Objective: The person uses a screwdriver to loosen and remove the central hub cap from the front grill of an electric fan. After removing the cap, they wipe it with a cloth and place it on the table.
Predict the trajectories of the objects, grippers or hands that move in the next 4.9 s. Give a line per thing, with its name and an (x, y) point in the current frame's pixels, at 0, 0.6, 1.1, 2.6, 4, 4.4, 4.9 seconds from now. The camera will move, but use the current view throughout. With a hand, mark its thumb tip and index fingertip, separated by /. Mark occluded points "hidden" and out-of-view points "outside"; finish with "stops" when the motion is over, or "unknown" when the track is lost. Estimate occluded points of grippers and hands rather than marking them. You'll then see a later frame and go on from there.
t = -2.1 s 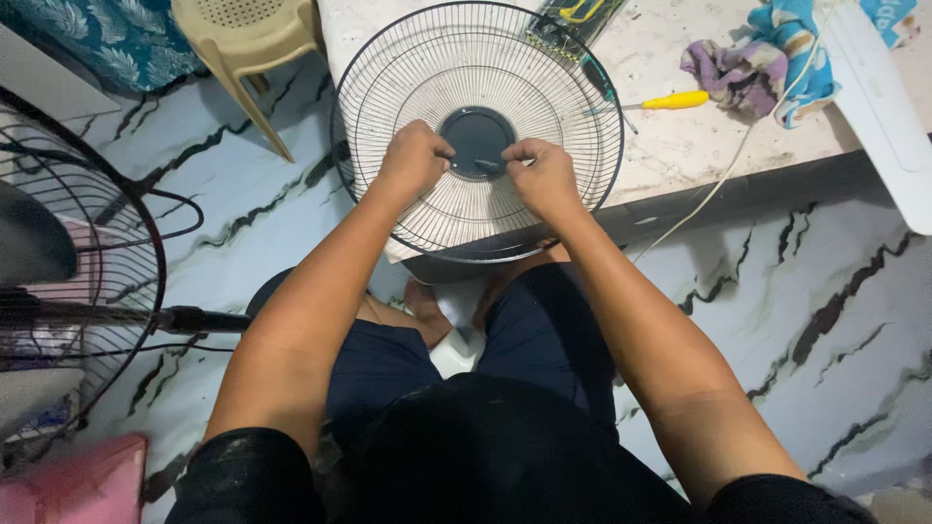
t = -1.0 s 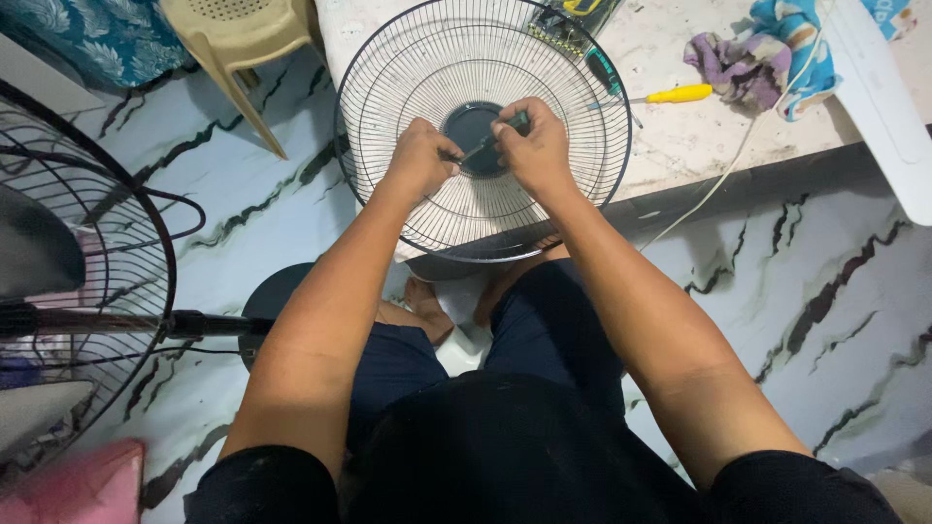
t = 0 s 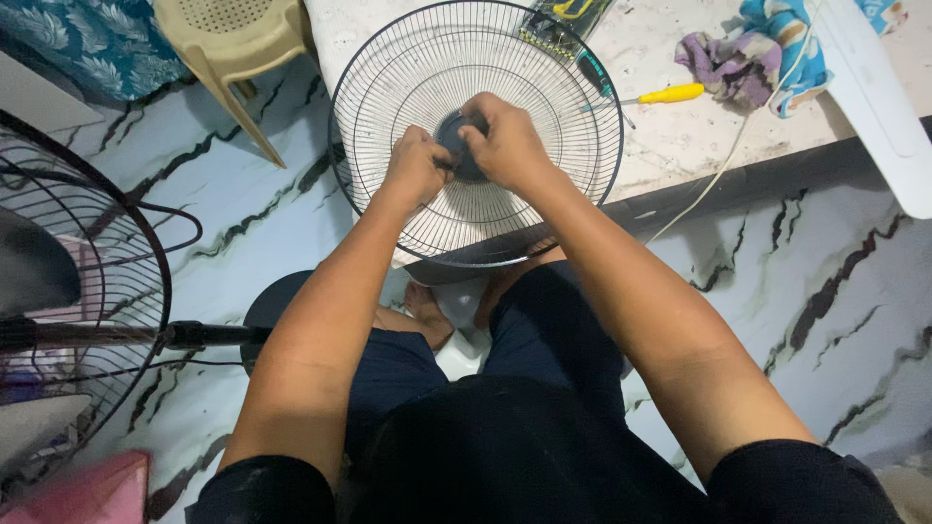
right hand: (463, 130)/(470, 112) (436, 120)/(452, 119) (433, 155)/(455, 135) (455, 167)/(460, 148) (453, 166)/(456, 156) (446, 160)/(467, 141) (452, 166)/(462, 149)

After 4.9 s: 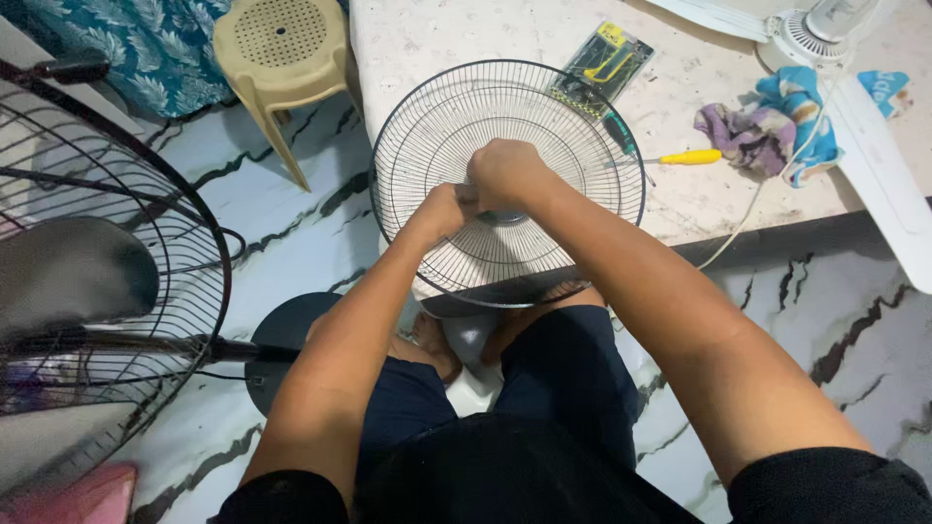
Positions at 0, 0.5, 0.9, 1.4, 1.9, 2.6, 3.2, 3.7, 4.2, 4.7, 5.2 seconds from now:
left hand: (483, 208)/(484, 197) (483, 204)/(485, 196) (483, 202)/(489, 192) (484, 204)/(485, 196) (483, 204)/(485, 194) (479, 205)/(480, 195) (474, 210)/(483, 195) (474, 210)/(469, 184) (478, 204)/(482, 193) (477, 195)/(476, 192) (480, 204)/(484, 196)
right hand: (480, 204)/(490, 189) (471, 168)/(494, 161) (472, 188)/(492, 158) (478, 154)/(498, 154) (477, 160)/(497, 155) (479, 156)/(497, 153) (471, 154)/(498, 150) (473, 181)/(497, 159) (473, 184)/(480, 162) (478, 158)/(499, 141) (474, 164)/(488, 161)

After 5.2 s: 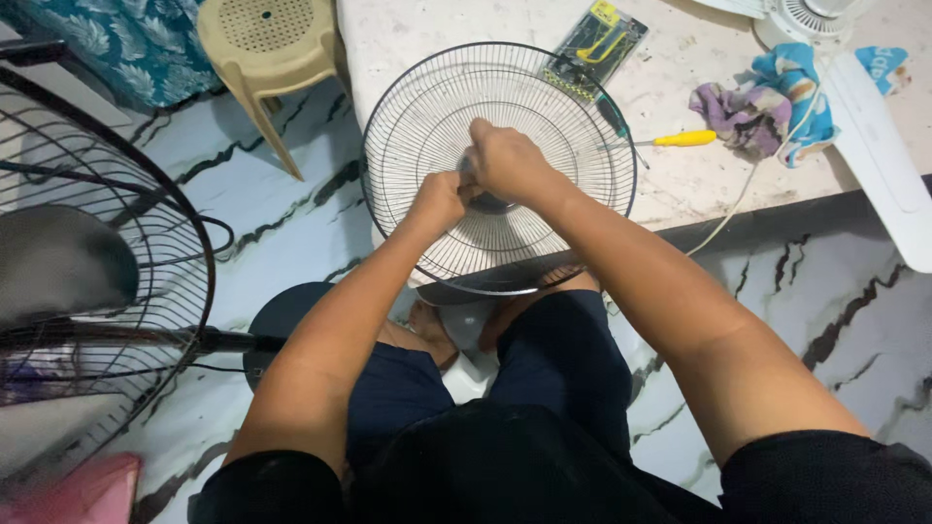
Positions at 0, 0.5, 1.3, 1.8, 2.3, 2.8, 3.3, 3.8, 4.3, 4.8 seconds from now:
dark-handled screwdriver: hidden hidden (474, 162) (466, 155) (479, 139) (466, 148) (472, 147) (472, 155) (478, 154) hidden
left hand: (475, 191)/(480, 182) (477, 189)/(476, 181) (481, 189)/(475, 179) (460, 168)/(469, 154) (459, 158)/(473, 141) (464, 169)/(463, 156) (471, 167)/(457, 160) (472, 169)/(473, 163) (473, 171)/(475, 154) (473, 169)/(471, 156)
right hand: (468, 149)/(482, 145) (472, 164)/(480, 143) (477, 152)/(479, 135) (461, 152)/(452, 125) (467, 142)/(479, 131) (465, 143)/(454, 129) (462, 154)/(466, 139) (472, 153)/(461, 134) (483, 152)/(476, 134) (476, 160)/(469, 146)

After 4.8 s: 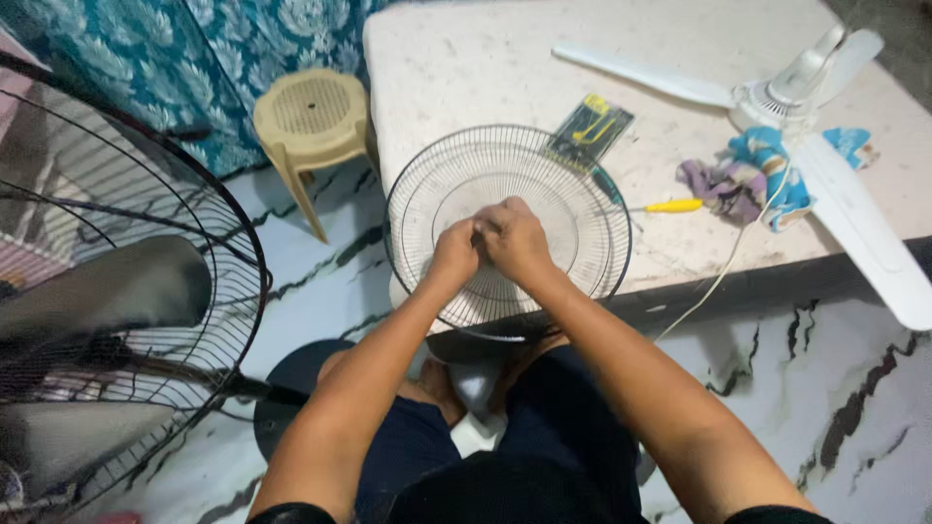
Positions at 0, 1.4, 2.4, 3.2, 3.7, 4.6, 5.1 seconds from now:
dark-handled screwdriver: hidden (501, 220) (527, 232) (529, 234) (534, 230) (608, 192) (663, 271)
left hand: (482, 236)/(480, 225) (476, 256)/(479, 251) (481, 248)/(469, 257) (474, 255)/(471, 249) (491, 222)/(488, 237) (570, 187)/(565, 206) (601, 202)/(599, 202)
right hand: (484, 228)/(478, 216) (510, 219)/(501, 202) (527, 218)/(534, 207) (536, 216)/(540, 206) (543, 212)/(536, 199) (590, 184)/(591, 189) (650, 213)/(649, 217)

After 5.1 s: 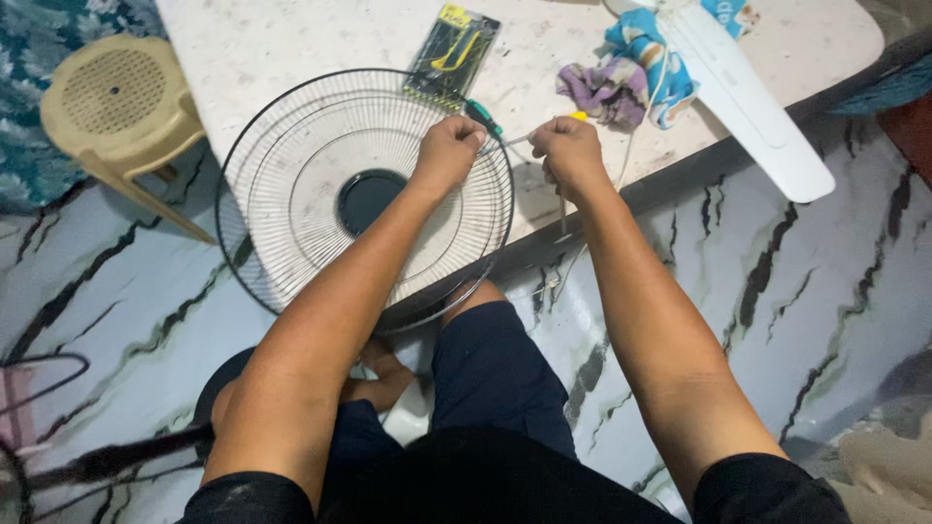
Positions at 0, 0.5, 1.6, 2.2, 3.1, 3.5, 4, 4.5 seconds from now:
dark-handled screwdriver: (561, 196) (558, 183) (556, 192) (525, 190) (435, 204) (425, 194) (427, 187) (441, 189)
left hand: (481, 133)/(481, 132) (486, 133)/(482, 132) (452, 160)/(449, 158) (350, 172)/(351, 175) (360, 239)/(361, 231) (347, 225)/(338, 192) (389, 228)/(374, 192) (364, 212)/(355, 183)
right hand: (535, 134)/(536, 139) (523, 124)/(525, 131) (535, 128)/(535, 136) (500, 125)/(502, 129) (419, 155)/(419, 156) (435, 150)/(434, 141) (444, 156)/(443, 143) (469, 159)/(468, 150)

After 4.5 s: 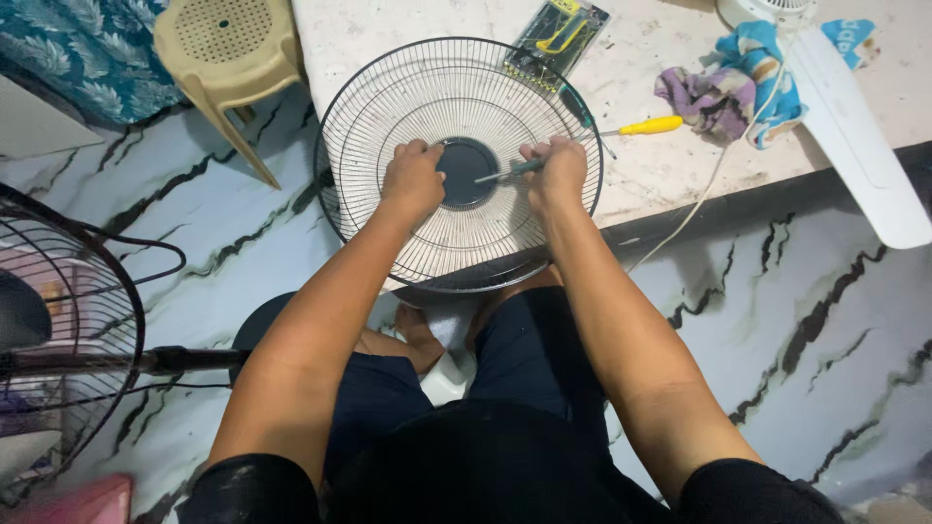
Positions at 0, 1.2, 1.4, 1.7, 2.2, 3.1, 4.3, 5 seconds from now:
dark-handled screwdriver: (520, 169) (524, 153) (511, 149) (496, 161) (479, 159) (474, 171) (431, 170) hidden
left hand: (443, 178)/(440, 149) (447, 247)/(405, 213) (479, 270)/(444, 244) (529, 266)/(527, 256) (444, 226)/(441, 186) (447, 225)/(441, 185) (438, 222)/(440, 186) (451, 185)/(454, 162)
right hand: (555, 143)/(554, 134) (542, 126)/(548, 113) (523, 130)/(529, 114) (504, 141)/(510, 125) (480, 162)/(485, 133) (473, 173)/(485, 143) (427, 161)/(447, 159) (428, 161)/(444, 151)

